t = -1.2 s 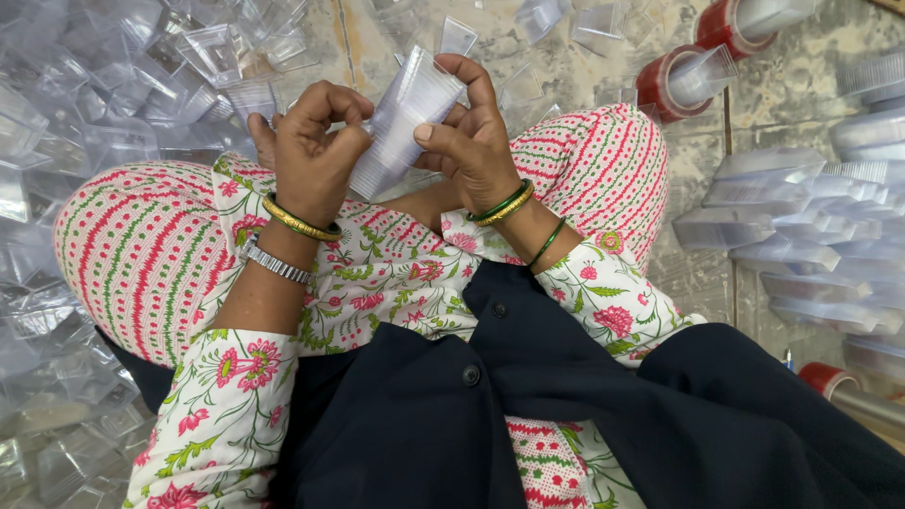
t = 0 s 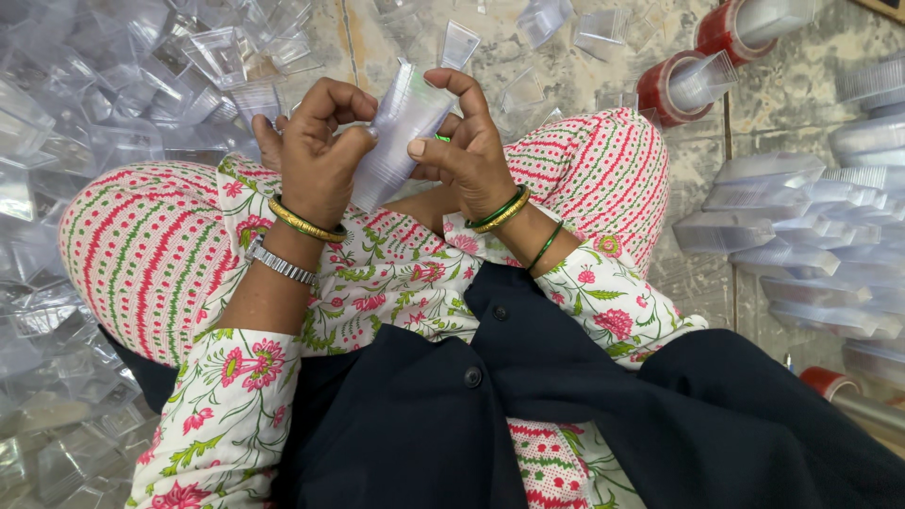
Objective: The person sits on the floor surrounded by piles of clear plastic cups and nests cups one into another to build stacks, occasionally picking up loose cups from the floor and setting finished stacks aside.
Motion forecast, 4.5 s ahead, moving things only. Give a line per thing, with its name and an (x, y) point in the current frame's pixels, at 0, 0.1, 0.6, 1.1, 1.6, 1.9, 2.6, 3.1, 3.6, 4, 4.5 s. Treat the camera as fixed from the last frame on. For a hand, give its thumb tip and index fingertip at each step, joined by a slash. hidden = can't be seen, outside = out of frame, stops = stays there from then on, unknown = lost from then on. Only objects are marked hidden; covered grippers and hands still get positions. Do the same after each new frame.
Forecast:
stack of clear plastic cups: (397, 136) (397, 136) (394, 142) (389, 149) (385, 157) (382, 161) (382, 165) (381, 164) (398, 160) (750, 79) (743, 219)
left hand: (368, 135)/(362, 114) (369, 136)/(363, 114) (370, 130)/(360, 120) (365, 133)/(360, 111) (366, 128)/(357, 123) (362, 129)/(355, 113) (371, 129)/(358, 118) (372, 129)/(357, 93) (353, 122)/(386, 97) (291, 96)/(324, 82) (312, 101)/(323, 97)
right hand: (418, 145)/(432, 73) (418, 145)/(432, 74) (411, 154)/(425, 80) (406, 158)/(419, 87) (402, 167)/(413, 96) (401, 168)/(409, 98) (399, 176)/(405, 103) (400, 173)/(404, 102) (399, 170)/(430, 92) (730, 94)/(844, 47) (653, 219)/(667, 193)

